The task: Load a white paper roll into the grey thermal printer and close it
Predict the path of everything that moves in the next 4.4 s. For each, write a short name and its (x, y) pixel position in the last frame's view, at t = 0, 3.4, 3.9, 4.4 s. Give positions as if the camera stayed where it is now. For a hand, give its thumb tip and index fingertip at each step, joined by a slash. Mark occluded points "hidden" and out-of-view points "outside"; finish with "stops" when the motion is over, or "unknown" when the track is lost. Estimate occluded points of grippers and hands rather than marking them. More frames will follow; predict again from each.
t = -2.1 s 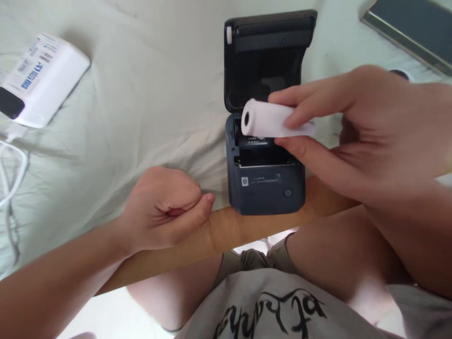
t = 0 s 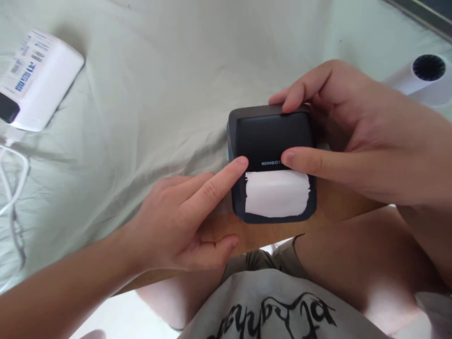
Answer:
white paper roll with narrow core: (277, 191) hidden hidden (422, 103)
left hand: (229, 223)/(267, 145) (232, 212)/(243, 154) (229, 209)/(240, 155) (231, 210)/(245, 154)

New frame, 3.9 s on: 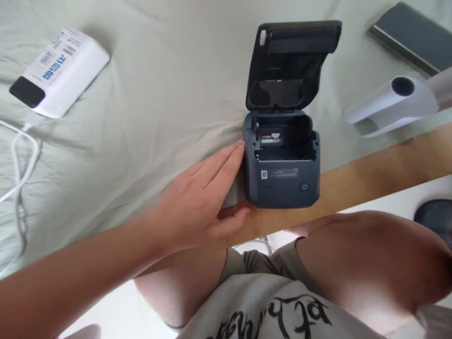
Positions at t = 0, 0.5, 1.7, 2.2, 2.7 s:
white paper roll with wide black core: (387, 103) hidden (281, 120) (278, 159) (286, 179)
left hand: (237, 199)/(250, 149) (239, 200)/(255, 148) (241, 207)/(257, 149) (237, 205)/(272, 176) (234, 201)/(275, 184)

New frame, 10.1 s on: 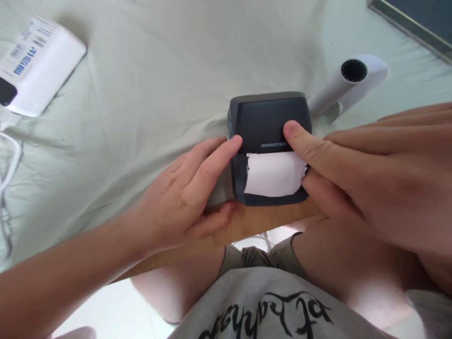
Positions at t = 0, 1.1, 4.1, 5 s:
white paper roll with wide black core: (342, 85) (342, 85) (333, 87) (362, 78)
left hand: (223, 194)/(242, 137) (217, 195)/(234, 130) (205, 176)/(148, 200) (207, 176)/(150, 200)
right hand: (318, 149)/(292, 155) (299, 152)/(298, 146) (301, 111)/(304, 59) (319, 103)/(363, 25)

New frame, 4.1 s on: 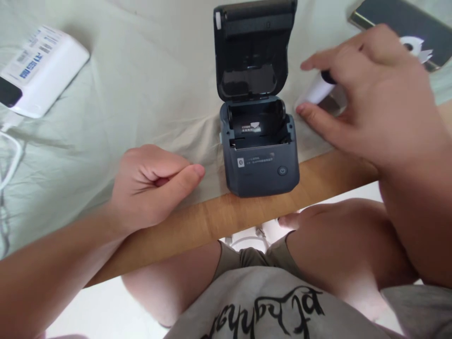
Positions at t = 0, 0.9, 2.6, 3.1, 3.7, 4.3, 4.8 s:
white paper roll with wide black core: (319, 90) (342, 82) (262, 154) (267, 165) stops
left hand: (202, 170)/(148, 190) (204, 170)/(149, 190) (223, 191)/(248, 185) (218, 192)/(247, 161) (211, 182)/(239, 133) (221, 194)/(233, 131) (222, 189)/(225, 127)
right hand: (291, 112)/(292, 65) (303, 103)/(340, 37) (303, 69)/(292, 83) (263, 119)/(260, 101) (296, 110)/(269, 83) (278, 139)/(254, 86) (289, 133)/(275, 66)

